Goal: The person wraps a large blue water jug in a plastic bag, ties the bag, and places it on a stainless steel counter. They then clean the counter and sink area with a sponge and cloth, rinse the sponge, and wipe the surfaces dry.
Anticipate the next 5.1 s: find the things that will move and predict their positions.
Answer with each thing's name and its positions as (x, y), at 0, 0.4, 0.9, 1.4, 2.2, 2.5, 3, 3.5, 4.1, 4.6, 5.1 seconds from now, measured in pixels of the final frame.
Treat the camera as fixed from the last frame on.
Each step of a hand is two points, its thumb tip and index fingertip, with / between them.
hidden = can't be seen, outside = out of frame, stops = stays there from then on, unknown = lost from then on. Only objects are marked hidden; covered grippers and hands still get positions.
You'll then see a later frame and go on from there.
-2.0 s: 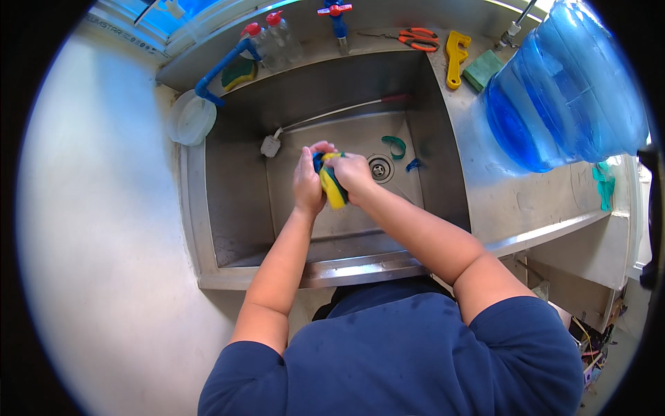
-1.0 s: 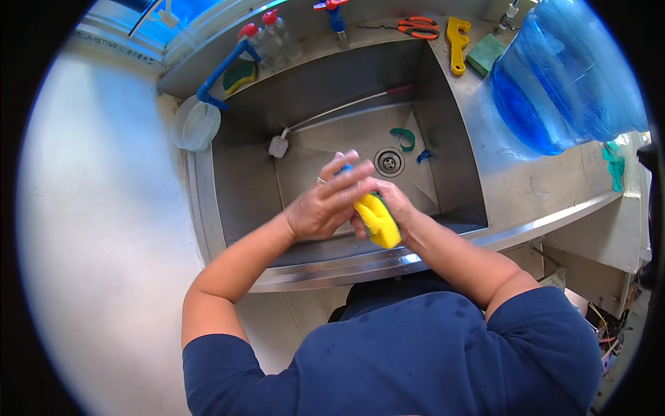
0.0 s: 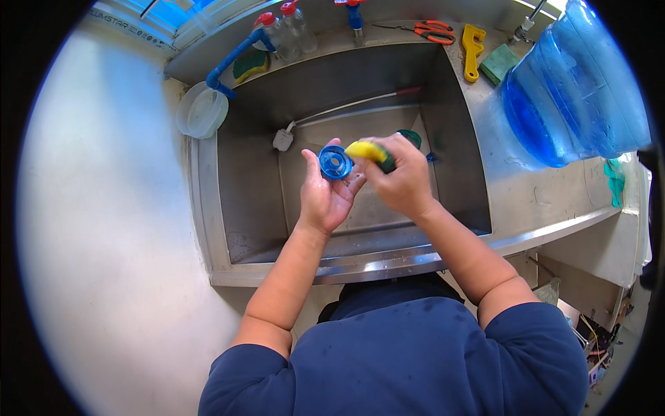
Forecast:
blue jug cap: (334, 162) (336, 159) (315, 185) (313, 186) (312, 175) (315, 174) (326, 168) stops
yellow sponge with dark green scouring side: (371, 155) (358, 192) (403, 170) (424, 161) (348, 173) (352, 163) (328, 151) (351, 164) (352, 156) (368, 168) (340, 159)
left hand: (305, 151)/(339, 140) (316, 151)/(342, 146) (289, 173)/(316, 170) (282, 172)/(319, 168) (314, 161)/(321, 155) (316, 158)/(317, 153) (324, 155)/(327, 146) (329, 157)/(332, 150) (335, 159)/(338, 153) (337, 163)/(339, 157) (331, 161)/(333, 156)
right hand: (363, 161)/(365, 146) (341, 170)/(340, 170) (398, 162)/(402, 161) (400, 164)/(401, 164) (330, 155)/(330, 156) (329, 153)/(338, 143) (327, 157)/(324, 147) (330, 155)/(331, 145) (335, 155)/(338, 146) (340, 159)/(352, 159) (339, 162)/(338, 152)

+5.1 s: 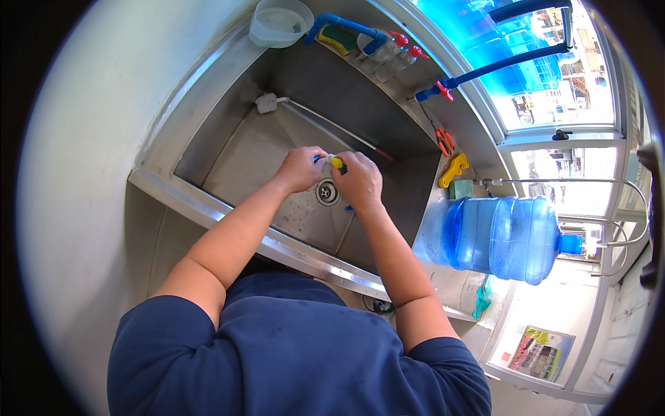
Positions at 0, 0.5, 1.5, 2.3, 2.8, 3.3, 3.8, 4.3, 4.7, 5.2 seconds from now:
blue jug cap: (317, 159) (309, 157) (290, 134) (314, 148) (325, 137) (325, 133) (330, 136) (329, 140) (318, 145) (337, 120)
yellow sponge with dark green scouring side: (338, 164) (354, 165) (234, 57) stops
small white cap plug: (328, 158) hidden hidden hidden (323, 145) (325, 140) (328, 145) (325, 151) (316, 154) (338, 130)
left hand: (324, 159)/(324, 156) (328, 139)/(329, 147) (279, 109)/(284, 112) (308, 117)/(319, 125) (319, 133)/(321, 126) (320, 134)/(320, 126) (323, 134)/(324, 128) (323, 139)/(329, 132) (312, 145)/(317, 130) (334, 127)/(343, 106)
right hand: (335, 166)/(340, 159) (349, 142)/(350, 142) (282, 96)/(282, 91) (318, 148)/(320, 140) (328, 148)/(329, 142) (332, 144)/(337, 137) (336, 140)/(340, 134) (339, 140)/(343, 136) (413, 95)/(398, 99) (428, 78)/(420, 89)

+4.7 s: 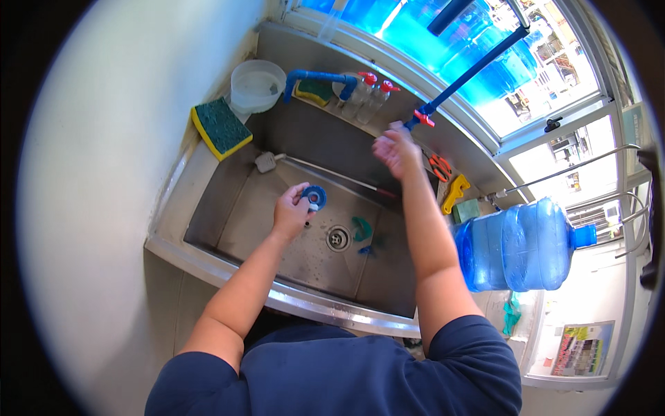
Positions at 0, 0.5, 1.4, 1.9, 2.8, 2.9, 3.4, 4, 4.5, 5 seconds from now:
blue jug cap: (314, 198) (329, 170) (332, 157) (334, 150) (332, 151) (335, 151) (336, 151) (331, 150) (339, 154) (327, 154)
small white cap plug: (314, 207) (331, 180) hidden hidden hidden hidden hidden hidden hidden hidden
left hand: (309, 199)/(311, 183) (327, 178)/(332, 155) (335, 143)/(340, 137) (333, 148)/(338, 141) (331, 148)/(333, 142) (332, 149)/(334, 144) (331, 153)/(333, 149) (322, 136)/(334, 146) (327, 145)/(330, 152) (325, 149)/(328, 147)
right hand: (395, 130)/(383, 137) (409, 108)/(403, 121) (337, 142)/(341, 142) (338, 146)/(337, 143) (334, 149)/(334, 148) (337, 145)/(337, 144) (336, 144)/(341, 144) (332, 146)/(336, 146) (335, 145)/(338, 143) (333, 152)/(336, 150)

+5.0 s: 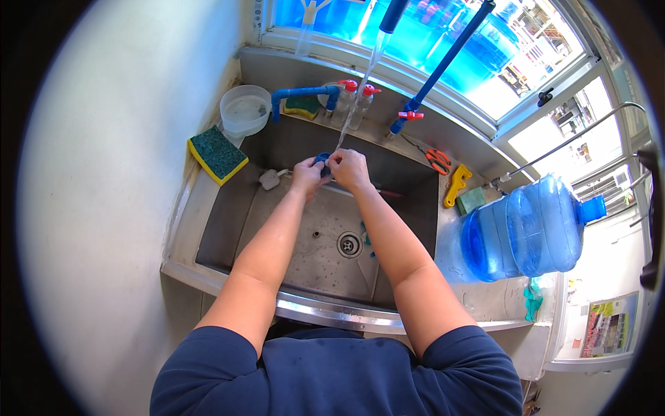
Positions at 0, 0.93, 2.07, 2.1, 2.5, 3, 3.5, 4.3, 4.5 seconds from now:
blue jug cap: (323, 164) (335, 162) (336, 191) (337, 188) (338, 199) (335, 198) (334, 196) (344, 186) (338, 184)
left hand: (321, 160)/(325, 158) (341, 163)/(333, 149) (343, 200)/(340, 181) (343, 200)/(341, 182) (342, 210)/(344, 193) (335, 209)/(339, 188) (336, 203)/(337, 182) (336, 185)/(339, 178) (333, 181)/(334, 175)
right hand: (328, 161)/(331, 159) (424, 108)/(397, 116) (347, 193)/(354, 182) (346, 195)/(353, 184) (342, 206)/(348, 196) (337, 212)/(341, 193) (334, 212)/(340, 186) (340, 200)/(343, 195) (338, 198)/(340, 197)

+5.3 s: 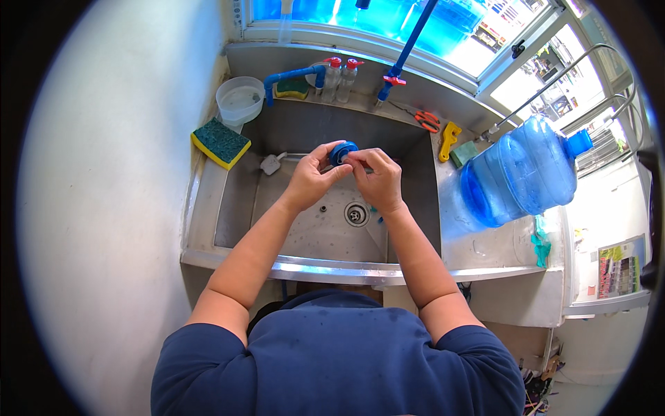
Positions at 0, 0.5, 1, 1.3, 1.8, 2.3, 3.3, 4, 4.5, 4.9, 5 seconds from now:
blue jug cap: (344, 154) (341, 158) (343, 156) (341, 159) (341, 158) (289, 210) (451, 223) (463, 241) stops
small white cap plug: hidden (342, 164) hidden hidden hidden hidden hidden (466, 241) stops
left hand: (347, 167)/(345, 145) (347, 174)/(346, 149) (349, 163)/(347, 148) (336, 155)/(343, 148) (340, 160)/(342, 152) (295, 205)/(300, 193) (444, 224)/(439, 214) (452, 205)/(444, 184) (449, 164)/(455, 152) (456, 144)/(453, 133) (456, 142)/(452, 131)
right hand: (350, 159)/(354, 155) (354, 165)/(358, 151) (352, 161)/(354, 156) (356, 155)/(354, 157) (344, 164)/(348, 148) (365, 192)/(360, 185) (489, 253)/(486, 246) (467, 254)/(468, 244) (466, 260)/(472, 249) (473, 210)/(473, 203) (470, 203)/(469, 195)

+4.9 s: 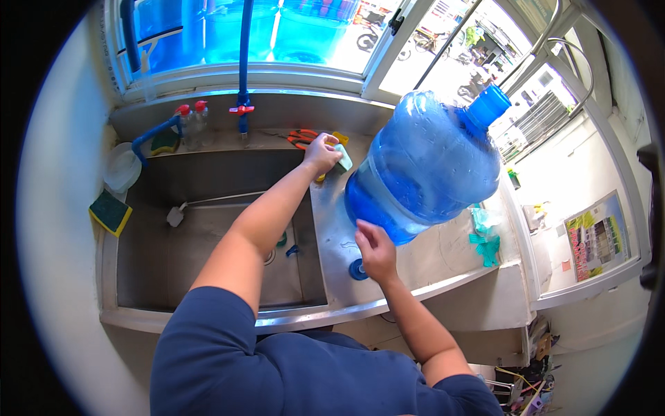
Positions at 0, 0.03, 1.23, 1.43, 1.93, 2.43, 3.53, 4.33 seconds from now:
pale green sponge: (342, 157) (337, 158) (271, 250) hidden hidden hidden (475, 250) (463, 225)
left hand: (339, 156)/(335, 144) (337, 155)/(332, 143) (273, 221)/(276, 233) (276, 228)/(274, 242) (270, 226)/(269, 238) (267, 228)/(267, 240) (253, 276)/(245, 271) (260, 286)/(250, 288)
right hand: (360, 233)/(360, 223) (354, 226)/(354, 215) (250, 266)/(261, 270) (254, 267)/(260, 263) (262, 269)/(263, 267) (262, 271)/(263, 267) (468, 261)/(474, 248) (462, 232)/(468, 228)

